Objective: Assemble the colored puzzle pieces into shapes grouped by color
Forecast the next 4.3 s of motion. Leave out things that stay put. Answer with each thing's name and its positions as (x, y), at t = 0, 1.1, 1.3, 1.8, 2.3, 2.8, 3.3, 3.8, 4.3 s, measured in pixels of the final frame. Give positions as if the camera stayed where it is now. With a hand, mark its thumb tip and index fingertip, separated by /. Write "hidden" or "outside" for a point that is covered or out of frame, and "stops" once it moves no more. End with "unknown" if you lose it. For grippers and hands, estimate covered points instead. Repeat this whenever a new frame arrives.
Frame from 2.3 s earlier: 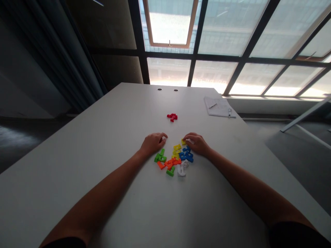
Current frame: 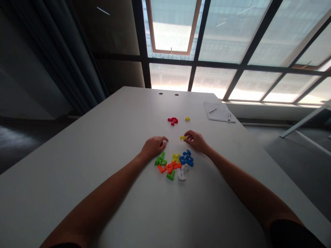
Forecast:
yellow puzzle piece: (183, 138) (193, 124) (192, 123) (192, 120) stops
yellow puzzle piece: (175, 156) (175, 156) (175, 156) (175, 156) (175, 156) (181, 140) (184, 123) (186, 120) (185, 121)
right hand: (184, 140)/(184, 137) (194, 127)/(193, 124) (193, 124)/(193, 121) (192, 122)/(193, 119) (184, 149)/(180, 151) (186, 140)/(183, 140) (187, 127)/(186, 123) (188, 125)/(188, 121) (185, 149)/(181, 149)

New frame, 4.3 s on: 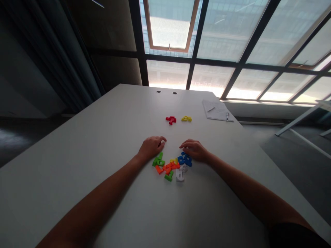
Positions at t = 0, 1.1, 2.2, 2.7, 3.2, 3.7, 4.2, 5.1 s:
yellow puzzle piece: (174, 161) (171, 159) (188, 126) (187, 121) stops
right hand: (183, 149)/(179, 149) (173, 161)/(170, 160) (191, 128)/(188, 125) (189, 123)/(188, 122) (189, 123)/(187, 121) (190, 123)/(188, 118) (190, 125)/(189, 116) (192, 131)/(190, 128)

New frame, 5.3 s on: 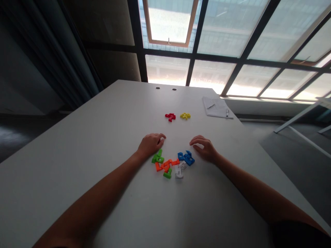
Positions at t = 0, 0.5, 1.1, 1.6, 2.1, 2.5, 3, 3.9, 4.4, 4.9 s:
blue puzzle piece: (188, 153) (198, 139) (200, 123) (201, 120) (200, 117) stops
blue puzzle piece: (180, 156) (180, 156) (180, 156) (180, 156) (180, 156) (180, 156) (194, 135) (198, 119) stops
right hand: (193, 146)/(189, 146) (201, 139)/(198, 137) (202, 128)/(201, 122) (200, 126)/(199, 121) (199, 125)/(198, 119) (186, 154)/(182, 154) (194, 136)/(193, 137) (200, 125)/(198, 121) (195, 133)/(192, 132) (196, 160)/(188, 154)

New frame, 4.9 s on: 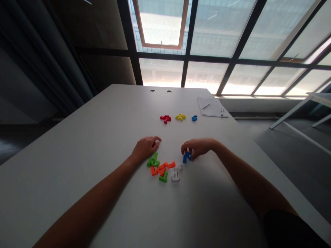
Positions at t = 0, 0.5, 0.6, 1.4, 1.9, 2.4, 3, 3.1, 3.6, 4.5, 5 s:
blue puzzle piece: (188, 155) (202, 125) (202, 124) (198, 119) stops
blue puzzle piece: (185, 160) (185, 160) (185, 160) (185, 160) (185, 160) (182, 152) (200, 128) (200, 124) (199, 121) stops
right hand: (193, 160)/(184, 155) (203, 126)/(200, 123) (203, 126)/(201, 123) (199, 124)/(197, 119) (196, 129)/(194, 126) (182, 153)/(179, 151) (201, 129)/(197, 126) (202, 126)/(198, 124) (201, 123)/(198, 121) (201, 125)/(199, 123) (185, 149)/(182, 149)

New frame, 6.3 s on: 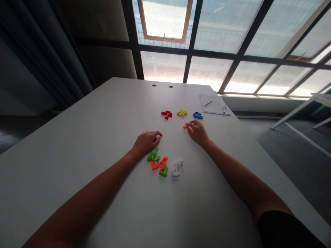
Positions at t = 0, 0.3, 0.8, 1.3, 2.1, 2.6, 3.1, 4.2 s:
orange puzzle piece: (164, 160) (164, 160) (164, 160) (172, 150) (179, 134) (183, 127) stops
orange puzzle piece: (162, 166) (162, 166) (162, 166) (162, 166) (162, 166) (162, 166) (162, 166) (170, 147)
right hand: (189, 128)/(185, 125) (188, 129)/(184, 124) (180, 141)/(176, 142) (174, 150)/(171, 153) (182, 138)/(178, 139) (183, 135)/(180, 131) (184, 134)/(180, 130) (174, 148)/(171, 148)

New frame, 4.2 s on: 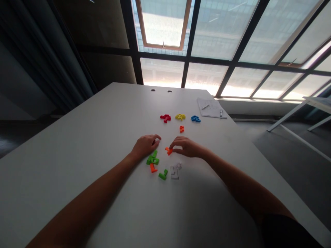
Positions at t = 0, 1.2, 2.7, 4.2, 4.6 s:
orange puzzle piece: (169, 150) (186, 131) stops
orange puzzle piece: (153, 169) (153, 169) (173, 139) (189, 126) (187, 124)
right hand: (172, 151)/(170, 151) (187, 134)/(186, 129) (174, 143)/(173, 141) (192, 126)/(188, 126) (190, 125)/(186, 125)

